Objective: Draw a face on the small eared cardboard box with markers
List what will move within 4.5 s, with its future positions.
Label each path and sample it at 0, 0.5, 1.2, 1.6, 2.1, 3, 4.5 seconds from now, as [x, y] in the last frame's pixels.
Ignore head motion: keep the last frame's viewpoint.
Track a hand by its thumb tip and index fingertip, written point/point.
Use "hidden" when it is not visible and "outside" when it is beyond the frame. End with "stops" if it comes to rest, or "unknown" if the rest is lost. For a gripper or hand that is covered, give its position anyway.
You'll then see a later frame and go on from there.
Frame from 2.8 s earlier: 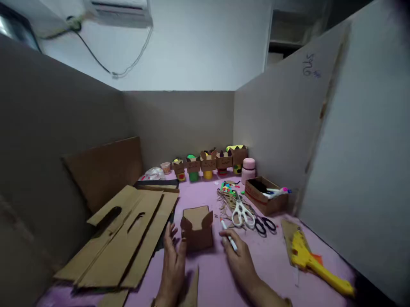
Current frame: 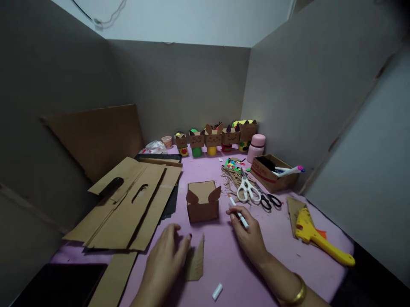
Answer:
white marker with orange tip: [239, 213] [240, 211] [239, 211] [239, 211] [239, 210] [235, 212] [241, 200]
white marker cap: [217, 292] [217, 292] [217, 292] [217, 292] [217, 292] [225, 224] [226, 198]
V-notched cardboard scrap: [195, 262] [191, 250] [202, 252] stops
left hand: [190, 235]/[184, 232] [190, 253]/[184, 249] [221, 245]/[224, 248] [202, 218]/[188, 210] [197, 219]/[189, 209] [226, 222]/[225, 228] [195, 214]/[176, 190]
right hand: [232, 216]/[229, 213] [234, 215]/[230, 212] [233, 213]/[228, 211] [233, 213]/[228, 212] [233, 213]/[230, 210] [228, 220]/[224, 217] [231, 200]/[232, 197]

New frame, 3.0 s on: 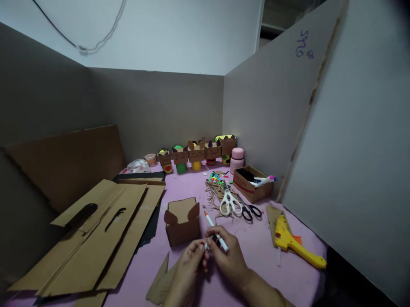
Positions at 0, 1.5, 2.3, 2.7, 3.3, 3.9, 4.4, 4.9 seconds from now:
small eared cardboard box: [183, 222] [183, 222] [187, 226] [195, 237] [195, 238] [191, 234] [191, 234] [186, 231]
white marker with orange tip: [216, 231] [223, 217] [221, 216] [219, 216] [218, 216] [220, 221] [216, 221] [225, 222]
white marker cap: [206, 246] [208, 216] stops
left hand: [206, 242]/[207, 250] [175, 238]/[156, 213] [181, 230]/[179, 210] [171, 226]/[190, 221] [173, 230]/[182, 219] [169, 226]/[183, 218] [169, 226]/[182, 218] [165, 223]/[176, 217]
right hand: [209, 240]/[206, 238] [214, 218]/[215, 214] [216, 220]/[212, 212] [216, 223]/[214, 212] [217, 228]/[215, 215] [215, 234]/[216, 214] [209, 235]/[211, 215] [216, 226]/[217, 217]

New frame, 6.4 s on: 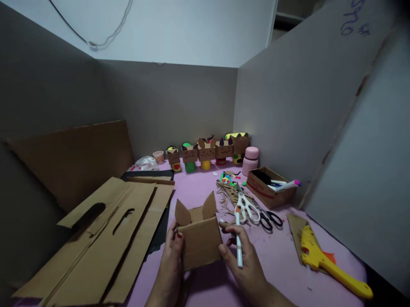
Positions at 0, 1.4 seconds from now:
left hand: [180, 229]/[180, 217] [186, 235]/[185, 218]
right hand: [222, 245]/[224, 233] [228, 237]/[229, 225]

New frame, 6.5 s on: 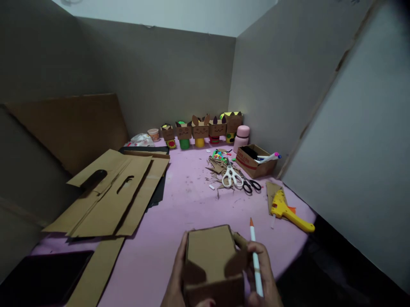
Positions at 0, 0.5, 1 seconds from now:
white marker with orange tip: [256, 258] [272, 269] [268, 273]
left hand: [213, 299]/[187, 234] [210, 293]/[180, 239] [210, 294]/[179, 240]
right hand: [257, 303]/[246, 251] [254, 274]/[254, 271] [252, 270]/[248, 268]

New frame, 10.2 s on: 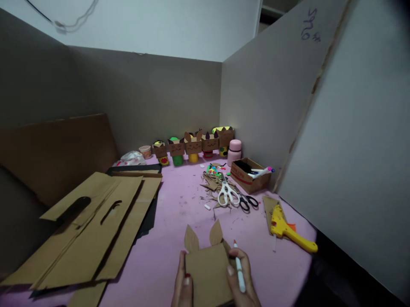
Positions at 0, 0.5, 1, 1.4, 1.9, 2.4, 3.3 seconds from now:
small eared cardboard box: hidden [209, 279] [203, 246] [198, 217] [195, 227] [187, 222] [175, 212]
white marker with orange tip: hidden [239, 270] [235, 242] [225, 211] [220, 219] [221, 218] [212, 210]

